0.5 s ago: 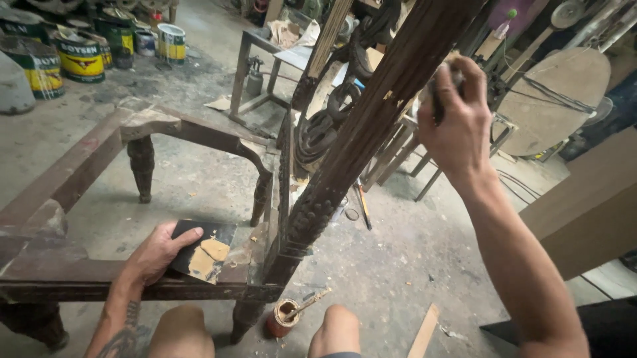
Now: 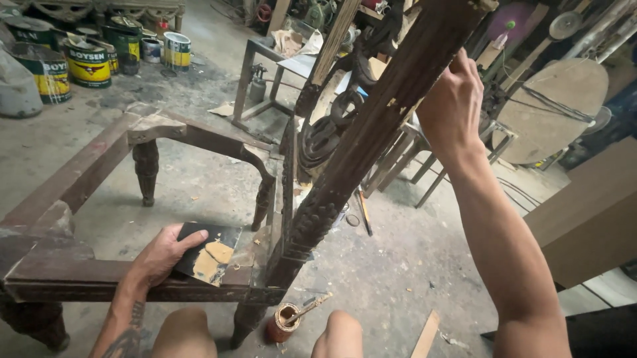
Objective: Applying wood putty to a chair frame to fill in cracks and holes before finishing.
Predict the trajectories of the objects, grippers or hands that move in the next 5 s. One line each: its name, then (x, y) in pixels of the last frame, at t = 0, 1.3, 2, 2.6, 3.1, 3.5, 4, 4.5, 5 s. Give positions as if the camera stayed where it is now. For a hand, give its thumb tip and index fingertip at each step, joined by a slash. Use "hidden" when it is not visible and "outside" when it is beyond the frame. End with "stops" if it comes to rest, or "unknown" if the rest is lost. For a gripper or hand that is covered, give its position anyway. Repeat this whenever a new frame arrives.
small dark putty scraper: hidden (456, 79) (452, 72) (448, 67) (459, 65) (467, 88) (476, 117) (434, 160) (420, 134)
left hand: (207, 233)/(199, 247) (208, 233)/(205, 247) (207, 233)/(203, 246) (208, 232)/(199, 246) (209, 233)/(202, 247) (208, 233)/(203, 247) (210, 234)/(207, 246) (209, 230)/(207, 238) (210, 229)/(209, 237)
right hand: (446, 80)/(419, 69) (461, 88)/(457, 63) (421, 73)/(412, 74) (445, 60)/(444, 69) (462, 64)/(462, 50) (434, 56)/(433, 47) (469, 134)/(471, 123) (448, 169)/(440, 150) (422, 140)/(412, 127)

